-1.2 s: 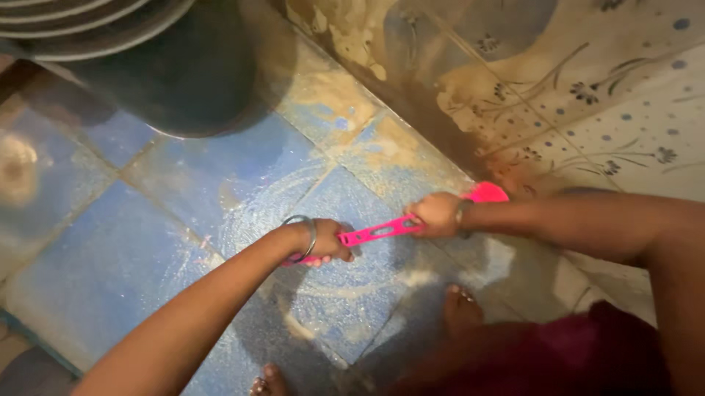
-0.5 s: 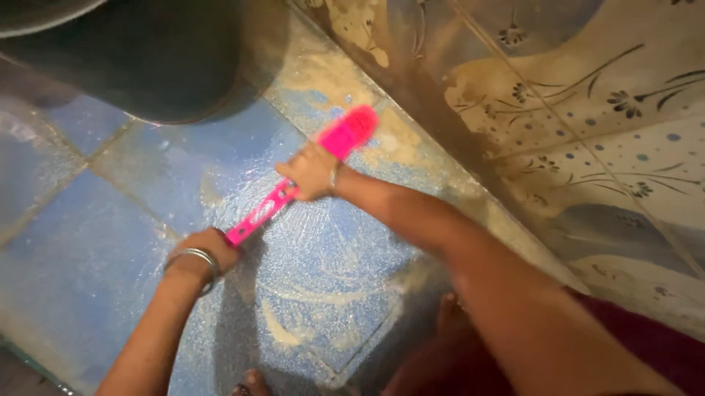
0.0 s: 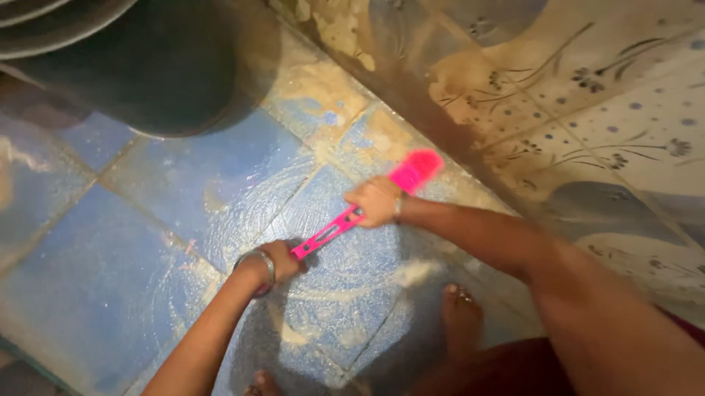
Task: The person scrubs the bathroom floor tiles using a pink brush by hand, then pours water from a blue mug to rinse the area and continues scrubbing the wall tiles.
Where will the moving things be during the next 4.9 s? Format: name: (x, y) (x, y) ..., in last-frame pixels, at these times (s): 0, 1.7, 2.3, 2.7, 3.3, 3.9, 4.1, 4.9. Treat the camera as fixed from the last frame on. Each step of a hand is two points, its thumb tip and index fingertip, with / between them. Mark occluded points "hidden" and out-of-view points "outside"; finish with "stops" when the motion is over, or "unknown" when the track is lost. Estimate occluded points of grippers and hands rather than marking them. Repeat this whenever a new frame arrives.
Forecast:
pink long-handled scrub brush: (350, 217) (575, 261) (449, 182) (406, 221) stops
blue plastic mug: hidden hidden outside outside outside outside (284, 24) (254, 41)
stack of dark green buckets: (121, 55) (121, 55) (121, 55) outside outside (210, 81) (174, 52) (176, 54)
left hand: (309, 267)/(308, 256) (381, 244)/(383, 245) (290, 150)/(270, 113) outside (212, 147)/(182, 124) (247, 246)/(246, 235) (237, 253)/(236, 240) (240, 243)/(239, 226)
right hand: (352, 216)/(356, 203) (604, 292)/(626, 290) (477, 214)/(482, 204) (463, 221)/(464, 207) unknown

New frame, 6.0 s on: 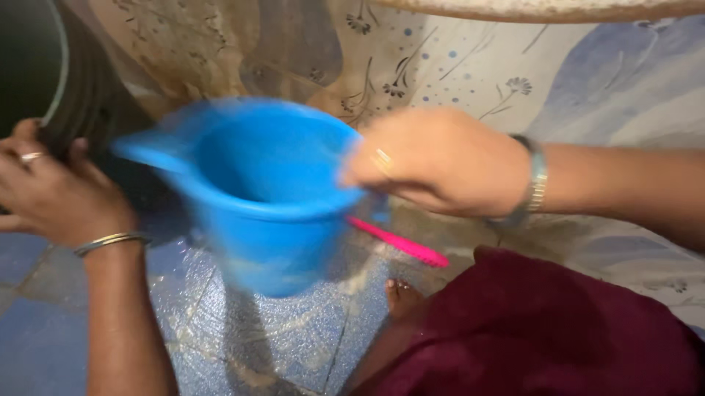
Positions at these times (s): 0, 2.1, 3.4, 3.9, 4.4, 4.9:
pink long-handled scrub brush: (380, 234) hidden (349, 156) (367, 164) (382, 179) (365, 172)
blue plastic mug: (270, 192) outside outside stops
stack of dark green buckets: (61, 99) (10, 205) stops
left hand: (76, 149)/(28, 134) (264, 260)/(265, 256) (347, 154)/(351, 161) (366, 163)/(366, 171) (359, 169)/(365, 183) (306, 231)/(305, 231)
right hand: (373, 190)/(348, 185) outside (374, 181)/(383, 175) (391, 192)/(402, 181) (398, 196)/(413, 194) (386, 194)/(391, 188)

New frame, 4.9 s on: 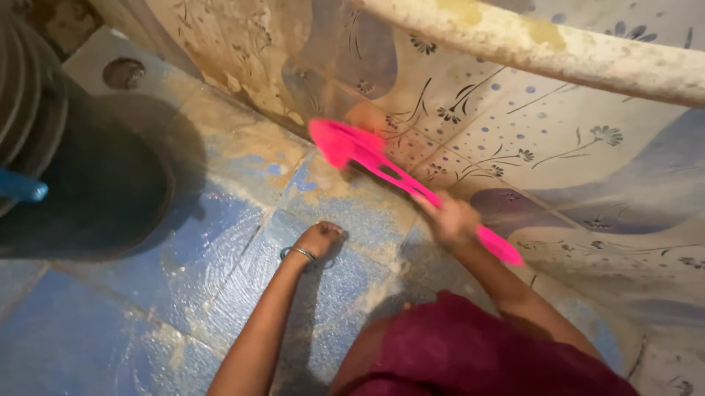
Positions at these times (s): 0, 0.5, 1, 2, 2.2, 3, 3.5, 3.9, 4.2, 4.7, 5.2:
pink long-handled scrub brush: (408, 184) (442, 166) (368, 193) (446, 234) (456, 232) (469, 218) (539, 253) (495, 218) (551, 249) (584, 259) (484, 215)
left hand: (339, 233)/(338, 232) (276, 211)/(266, 213) (335, 180)/(341, 202) (455, 226)/(458, 235) (464, 222)/(465, 234) (469, 201)/(464, 218) (546, 244)/(532, 252) (501, 217)/(490, 219) (563, 243)/(539, 242) (590, 261)/(576, 256) (491, 213)/(489, 231)
right hand: (428, 208)/(433, 201) (447, 193)/(470, 181) (372, 206)/(388, 202) (453, 248)/(453, 238) (464, 243)/(464, 235) (477, 229)/(473, 221) (546, 268)/(547, 257) (510, 240)/(506, 226) (558, 268)/(559, 247) (595, 281)/(597, 260) (512, 237)/(506, 223)

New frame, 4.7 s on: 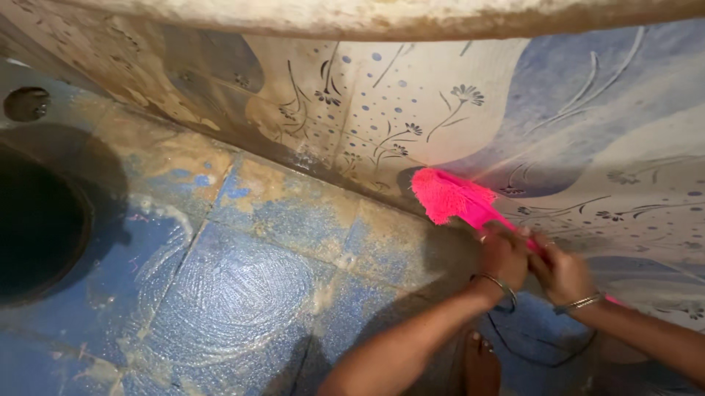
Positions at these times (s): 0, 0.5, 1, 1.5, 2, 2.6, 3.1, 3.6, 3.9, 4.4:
pink long-handled scrub brush: (511, 230) (411, 201) (363, 195) (417, 223) (439, 204) (440, 224) (446, 230) (452, 221) (457, 201) (443, 230)
left hand: (515, 231)/(505, 228) (419, 198)/(424, 216) (359, 183)/(365, 202) (419, 214)/(422, 224) (371, 207)/(368, 213) (364, 223)/(363, 237) (359, 222)/(358, 234) (356, 227)/(358, 238) (348, 225)/(350, 234) (358, 232)/(360, 240)
right hand: (523, 251)/(523, 230) (437, 219)/(431, 206) (376, 203)/(374, 196) (421, 242)/(428, 222) (448, 215)/(452, 214) (440, 232)/(440, 231) (442, 235)/(446, 231) (448, 227)/(458, 220) (468, 212)/(471, 198) (439, 237)/(447, 227)

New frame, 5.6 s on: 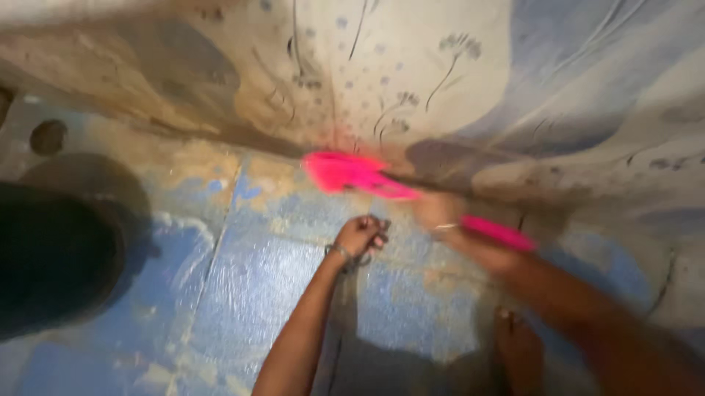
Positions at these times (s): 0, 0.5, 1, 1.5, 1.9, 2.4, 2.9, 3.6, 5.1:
pink long-handled scrub brush: (410, 195) (515, 220) (445, 209) (367, 188) (440, 197) (447, 205) (434, 206) (415, 181) (462, 214)
left hand: (382, 223)/(385, 228) (382, 230)/(384, 233) (388, 234)/(386, 240) (389, 230)/(389, 233) (391, 233)/(392, 235) (390, 237)/(390, 240) (392, 238)/(389, 242) (388, 239)/(386, 243) (380, 246)/(379, 250)
right hand: (400, 206)/(407, 201) (479, 220)/(486, 219) (435, 220)/(439, 217) (371, 197)/(374, 191) (438, 212)/(438, 207) (450, 214)/(451, 211) (425, 212)/(436, 213) (414, 189)/(418, 188) (461, 219)/(460, 220)

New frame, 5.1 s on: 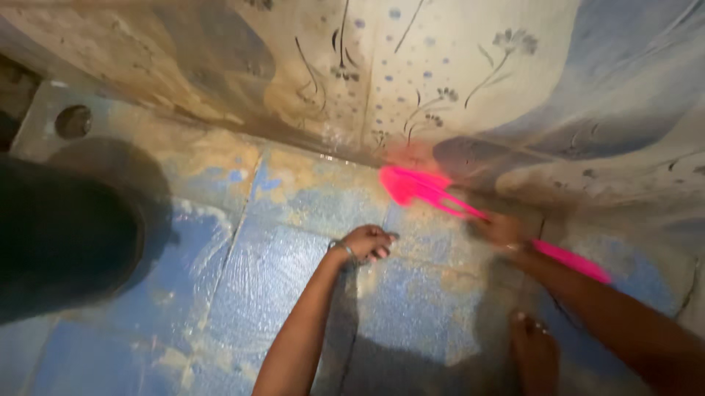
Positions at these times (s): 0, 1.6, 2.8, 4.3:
pink long-handled scrub brush: (474, 213) (459, 215) (534, 203) (503, 170)
left hand: (390, 243)/(389, 246) (447, 206)/(455, 211) (530, 189)/(544, 203) (514, 168)/(495, 170)
right hand: (473, 218)/(470, 219) (463, 230)/(466, 217) (544, 206)/(552, 207) (527, 182)/(526, 180)

